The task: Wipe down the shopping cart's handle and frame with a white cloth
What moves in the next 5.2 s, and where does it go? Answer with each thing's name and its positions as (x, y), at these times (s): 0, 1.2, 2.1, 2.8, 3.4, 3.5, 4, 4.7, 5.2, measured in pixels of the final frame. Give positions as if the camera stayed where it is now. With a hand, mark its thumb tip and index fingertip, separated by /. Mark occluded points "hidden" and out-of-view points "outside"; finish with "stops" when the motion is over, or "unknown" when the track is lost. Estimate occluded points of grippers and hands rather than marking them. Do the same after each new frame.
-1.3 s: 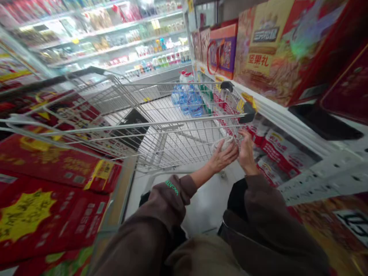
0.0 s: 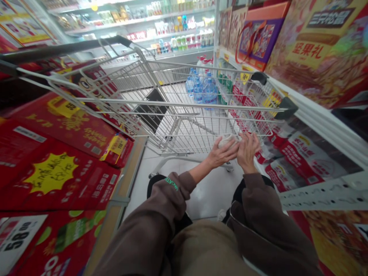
white cloth: (228, 143) (196, 144) (194, 150) (175, 148) (163, 151) (162, 153) (156, 146) (132, 134) (138, 144)
metal wire shopping cart: (178, 111) (178, 113) (177, 116) (177, 117) (174, 118) (175, 117) (161, 119) (166, 120) (160, 122)
left hand: (230, 154)/(239, 152) (199, 149)/(202, 141) (195, 151)/(200, 147) (179, 148)/(181, 143) (165, 150)/(166, 145) (163, 154)/(166, 148) (156, 149)/(159, 141) (135, 138)/(131, 128) (142, 148)/(137, 137)
right hand: (244, 142)/(239, 134) (245, 147)/(241, 138) (204, 144)/(202, 134) (203, 142)/(202, 134) (202, 143)/(203, 135) (202, 144)/(202, 136) (184, 128)/(185, 114) (175, 117)/(183, 105) (144, 129)/(140, 106)

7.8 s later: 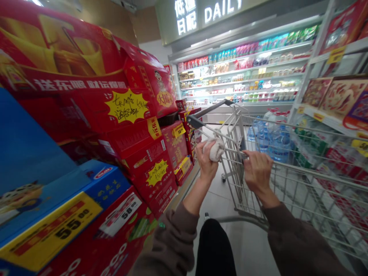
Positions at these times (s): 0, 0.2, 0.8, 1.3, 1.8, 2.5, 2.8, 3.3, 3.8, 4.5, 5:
white cloth: (214, 150) (206, 141) (206, 130) (217, 133) (242, 157) (269, 145) (264, 138) (234, 123) (229, 125) (234, 121) (232, 119)
metal wire shopping cart: (270, 172) (270, 173) (280, 175) (285, 178) (295, 181) (334, 184) (334, 180) (289, 173) (284, 164) (284, 159) (282, 161)
left hand: (217, 149)/(214, 141) (210, 144)/(206, 134) (208, 134)/(209, 121) (217, 140)/(224, 128) (236, 155)/(245, 147) (256, 147)/(281, 122) (251, 140)/(265, 114) (238, 144)/(232, 148) (247, 150)/(235, 154) (248, 154)/(235, 159) (247, 157)/(235, 162)
right hand: (246, 161)/(242, 154) (246, 161)/(243, 155) (248, 168)/(246, 159) (250, 169)/(248, 160) (251, 170)/(248, 161) (272, 165)/(289, 133) (257, 151)/(257, 131) (238, 139)/(230, 130) (231, 136)/(225, 123) (239, 130)/(228, 121) (239, 127)/(228, 121)

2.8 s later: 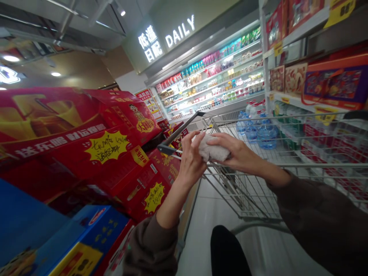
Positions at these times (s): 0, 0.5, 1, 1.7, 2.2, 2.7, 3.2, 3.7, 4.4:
white cloth: (213, 149) (199, 137) (195, 140) (201, 134) (199, 132) (193, 142) (201, 132) (197, 148) (198, 120)
metal wire shopping cart: (262, 170) (247, 168) (236, 164) (232, 161) (230, 163) (227, 165) (232, 168) (235, 169) (226, 160)
left hand: (208, 152)/(202, 133) (205, 155)/(203, 159) (208, 161)/(204, 164) (206, 165)/(203, 169) (204, 168)/(202, 173) (204, 168)/(203, 173) (203, 168)/(202, 173) (201, 172)/(201, 175) (199, 175)/(199, 177)
right hand: (212, 160)/(207, 145) (207, 149)/(197, 144) (199, 149)/(191, 139) (207, 140)/(196, 135) (207, 137)/(197, 135) (203, 143)/(188, 146) (209, 139)/(196, 137) (208, 150)/(194, 153) (203, 124)/(194, 118)

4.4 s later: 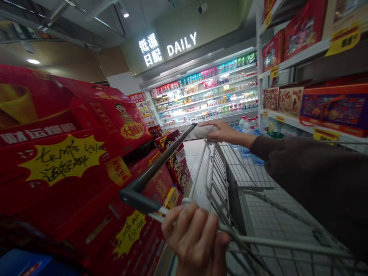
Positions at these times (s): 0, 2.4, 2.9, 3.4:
white cloth: (204, 131) (210, 132) (206, 139) (219, 140)
metal wire shopping cart: (267, 207) hidden hidden (255, 190)
right hand: (210, 137)/(199, 129) (216, 137)/(206, 136) (215, 142)/(203, 143) (225, 149)/(216, 136)

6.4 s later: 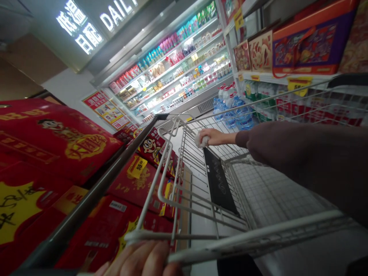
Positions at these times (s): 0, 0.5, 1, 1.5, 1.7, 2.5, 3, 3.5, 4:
white cloth: (202, 140) (203, 131) (191, 136) (198, 133) (198, 146) (203, 141) (203, 156) (200, 159) (194, 174)
metal wire shopping cart: hidden hidden hidden (261, 185) (267, 185) (283, 188) (279, 191) (280, 190) (292, 196)
right hand: (207, 142)/(200, 143) (208, 136)/(198, 135) (200, 144)/(187, 140) (205, 139)/(196, 136) (206, 150)/(194, 147) (212, 150)/(199, 147) (212, 164)/(201, 163) (209, 169)/(196, 168) (210, 188)/(195, 188)

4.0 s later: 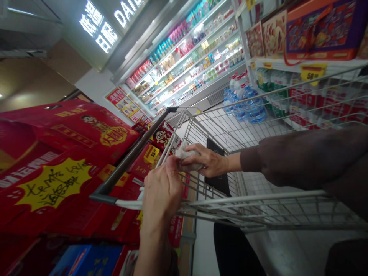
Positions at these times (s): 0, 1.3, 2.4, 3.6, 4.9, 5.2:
white cloth: (188, 158) (165, 204) (133, 208) (192, 166) (309, 95) (341, 43)
metal wire shopping cart: (248, 172) (236, 209) (197, 231) (228, 208) (202, 174) (210, 159)
left hand: (172, 159)/(182, 163) (112, 183)/(134, 170) (97, 191)/(121, 184) (142, 215)/(150, 205) (155, 146)/(161, 138) (142, 145)/(152, 151)
right hand: (201, 169)/(188, 167) (190, 199)/(161, 224) (149, 221)/(122, 239) (201, 193)/(185, 178) (291, 141)/(274, 103) (332, 33)/(331, 31)

